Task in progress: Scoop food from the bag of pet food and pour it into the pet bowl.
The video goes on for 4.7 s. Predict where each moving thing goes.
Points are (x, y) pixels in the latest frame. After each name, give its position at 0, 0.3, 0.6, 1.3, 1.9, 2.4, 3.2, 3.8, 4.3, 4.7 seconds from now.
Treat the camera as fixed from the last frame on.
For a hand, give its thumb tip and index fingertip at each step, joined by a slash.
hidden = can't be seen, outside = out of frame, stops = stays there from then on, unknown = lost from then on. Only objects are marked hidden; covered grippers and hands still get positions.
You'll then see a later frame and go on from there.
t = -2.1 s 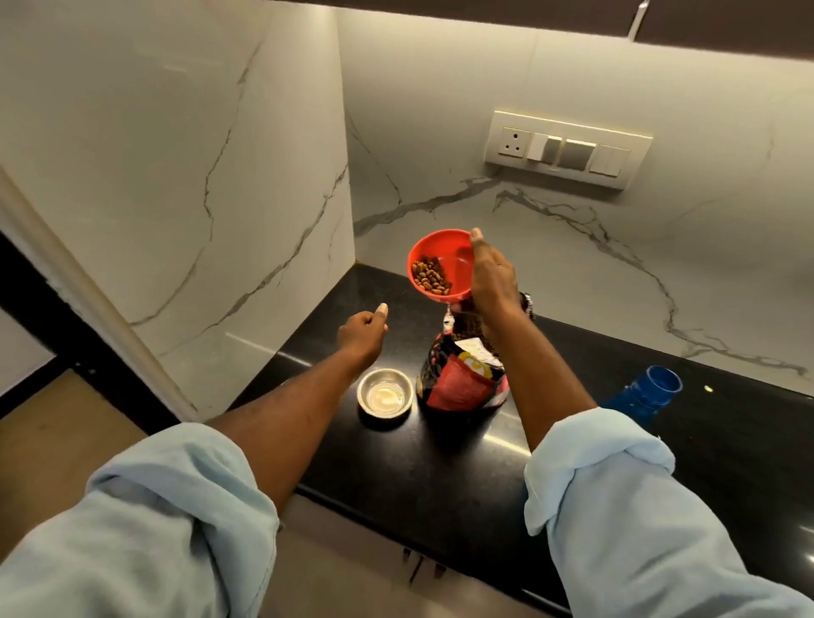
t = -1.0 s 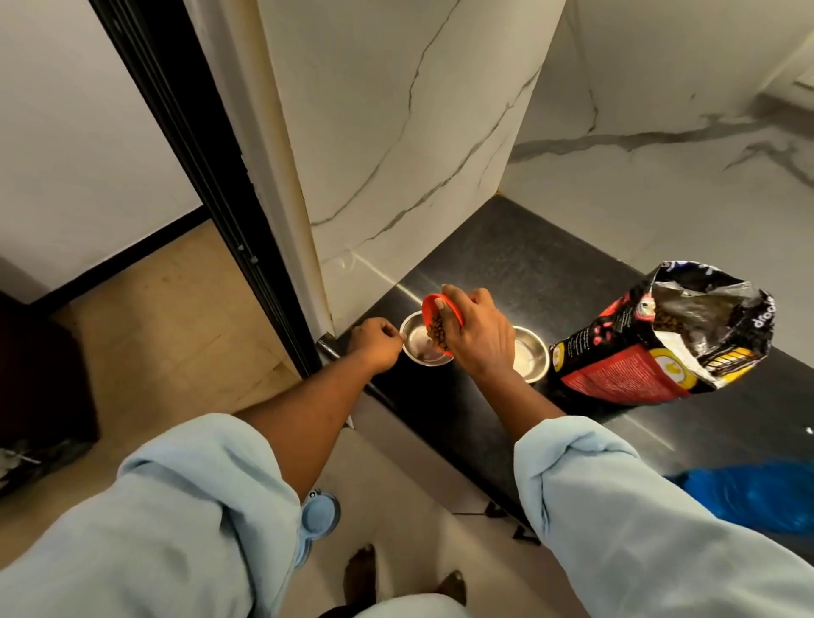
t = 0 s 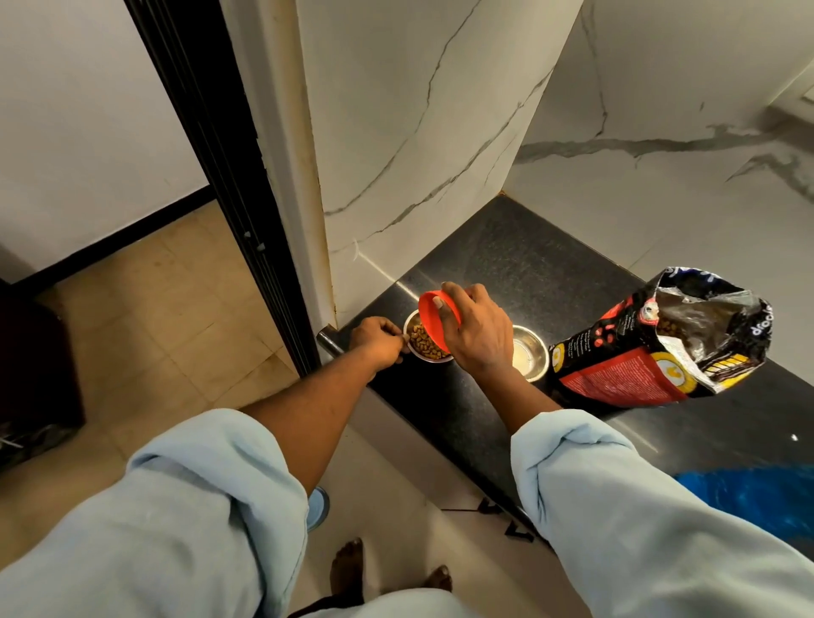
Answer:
red plastic scoop bowl: (440, 320) (488, 297) (568, 265) (699, 310) (659, 325) (731, 311) (637, 240) (467, 316) (453, 314) (451, 308)
left hand: (403, 338)/(402, 337) (408, 318)/(403, 329) (485, 288)/(475, 302) (604, 369)/(602, 328) (617, 378)/(615, 329) (616, 379)/(603, 326) (520, 318)/(498, 294) (398, 336)/(388, 339) (407, 334)/(408, 337) (405, 342)/(407, 340)
right hand: (440, 302)/(449, 285) (521, 274)/(508, 280) (632, 236)/(597, 247) (692, 298)/(709, 287) (685, 306)/(671, 302) (807, 277)/(769, 282) (713, 207)/(665, 220) (482, 280)/(472, 285) (453, 292)/(457, 283) (450, 287)/(454, 274)

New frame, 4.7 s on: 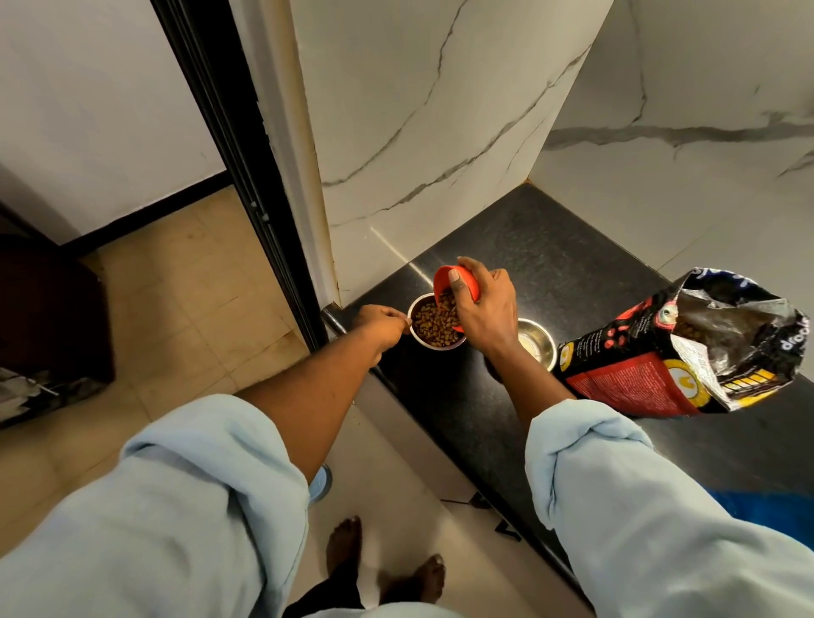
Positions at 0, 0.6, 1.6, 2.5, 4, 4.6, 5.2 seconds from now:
red plastic scoop bowl: (455, 294) (451, 295) (443, 306) (457, 300) (718, 326) (693, 340) (746, 305)
black and red pet food bag: (683, 348) (683, 348) (683, 348) (683, 348) (683, 348) (673, 358) (718, 320)
left hand: (408, 326)/(409, 324) (409, 324)/(409, 323) (408, 321)/(406, 322) (408, 322)/(408, 324) (625, 381)/(613, 327) (630, 384)/(627, 317) (675, 340)/(671, 287)
right hand: (456, 273)/(463, 260) (450, 278)/(455, 262) (445, 281)/(451, 267) (459, 279)/(464, 265) (801, 304)/(797, 325) (654, 415)/(694, 384) (657, 356)/(741, 353)

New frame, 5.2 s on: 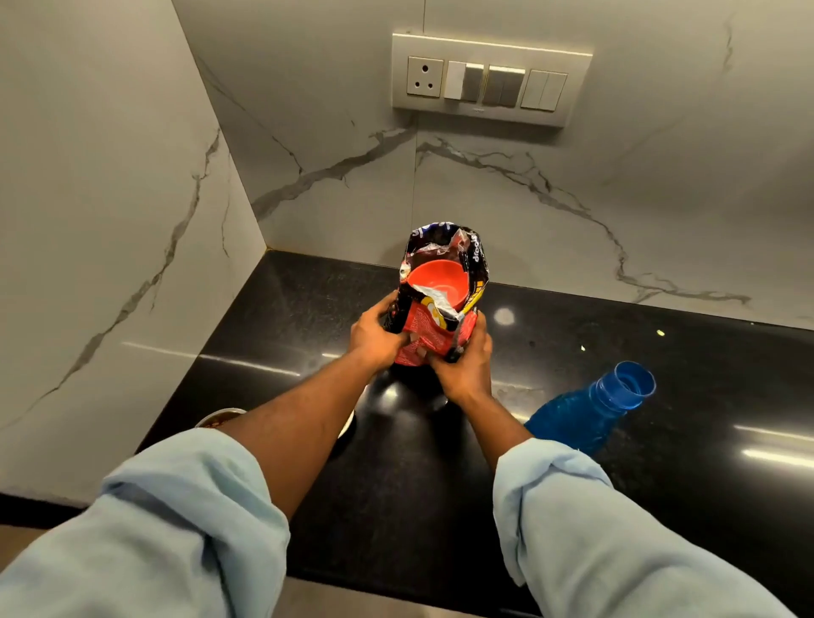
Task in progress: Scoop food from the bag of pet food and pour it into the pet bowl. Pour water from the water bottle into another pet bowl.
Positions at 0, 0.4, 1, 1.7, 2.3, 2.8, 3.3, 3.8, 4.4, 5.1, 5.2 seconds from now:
blue plastic water bottle: (581, 418) (581, 418) (581, 418) (581, 418) (512, 389) (418, 381) (419, 390) (428, 402) (438, 403) stops
left hand: (418, 334)/(396, 291) (421, 319)/(401, 278) (426, 391)/(409, 360) (469, 442)/(453, 408) (397, 430)/(385, 411) (312, 424)/(306, 423) (297, 449)/(293, 455) (300, 445)/(298, 445) stops
right hand: (420, 351)/(473, 311) (426, 337)/(479, 300) (432, 409)/(445, 387) (532, 477)/(598, 459) (480, 417)/(525, 373) (393, 426)/(395, 354) (377, 439)/(374, 371) (395, 449)/(379, 389) (408, 449)/(389, 390) stops

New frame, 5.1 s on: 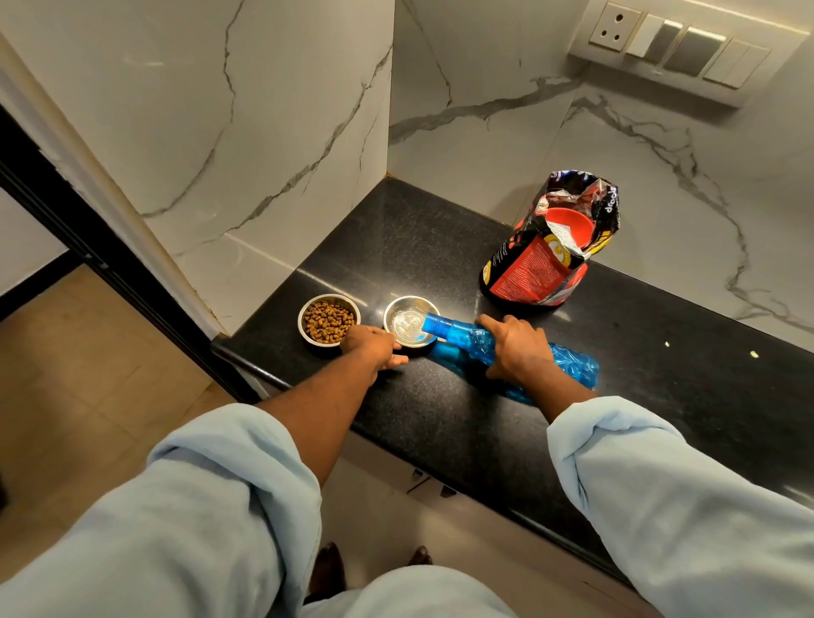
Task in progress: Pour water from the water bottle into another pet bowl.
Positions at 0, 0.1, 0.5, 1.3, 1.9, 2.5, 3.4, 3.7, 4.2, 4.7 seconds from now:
blue plastic water bottle: (513, 349) (512, 349) (514, 349) (513, 349) (513, 348) (512, 349) (541, 306) (607, 319) (658, 296) (657, 290)
left hand: (392, 342)/(392, 339) (391, 342)/(392, 339) (392, 342)/(392, 339) (391, 342)/(393, 340) (392, 342)/(392, 339) (392, 341)/(392, 340) (420, 312)/(418, 315) (473, 307)/(466, 315) (524, 293)/(513, 300) (528, 298)/(516, 304)
right hand: (485, 374)/(477, 321) (486, 374)/(478, 321) (487, 374)/(478, 322) (488, 374)/(478, 322) (488, 374)/(478, 323) (488, 373)/(478, 322) (512, 326)/(544, 282) (568, 316)/(617, 295) (615, 293)/(668, 276) (618, 295)/(667, 285)

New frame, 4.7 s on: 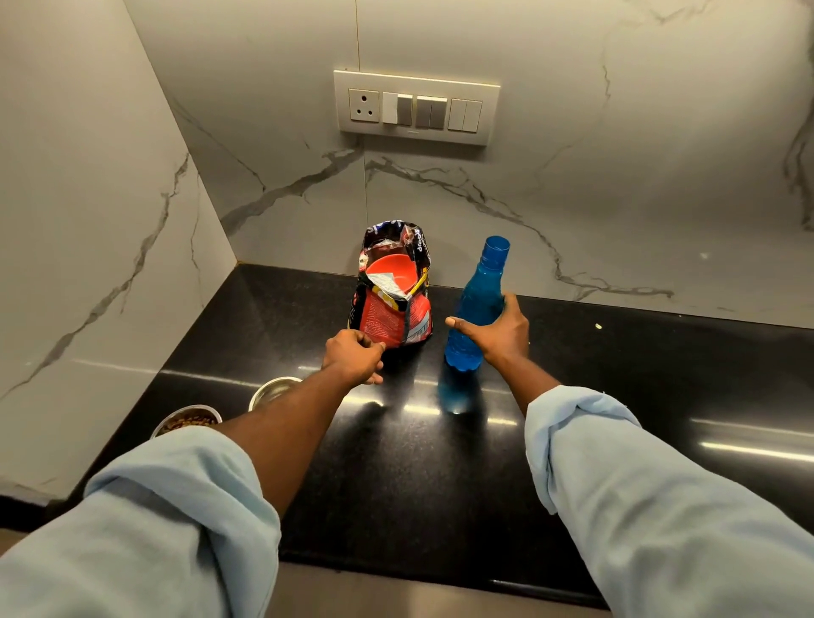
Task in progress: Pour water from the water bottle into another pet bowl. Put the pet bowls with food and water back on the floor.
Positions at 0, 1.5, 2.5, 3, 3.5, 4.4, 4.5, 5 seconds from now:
steel pet bowl (food): (186, 427) (195, 435) (156, 493) (45, 613) outside outside outside outside
steel pet bowl (water): (277, 399) (278, 406) (236, 451) (110, 552) outside outside outside outside
blue plastic water bottle: (476, 307) (456, 330) (456, 330) (456, 330) hidden hidden hidden hidden
left hand: (380, 346)/(372, 356) (154, 456)/(158, 462) (108, 519)/(108, 525) outside outside outside outside outside
right hand: (451, 320)/(492, 297) (304, 411)/(315, 404) (273, 455)/(280, 438) (165, 535)/(164, 524) outside outside outside outside

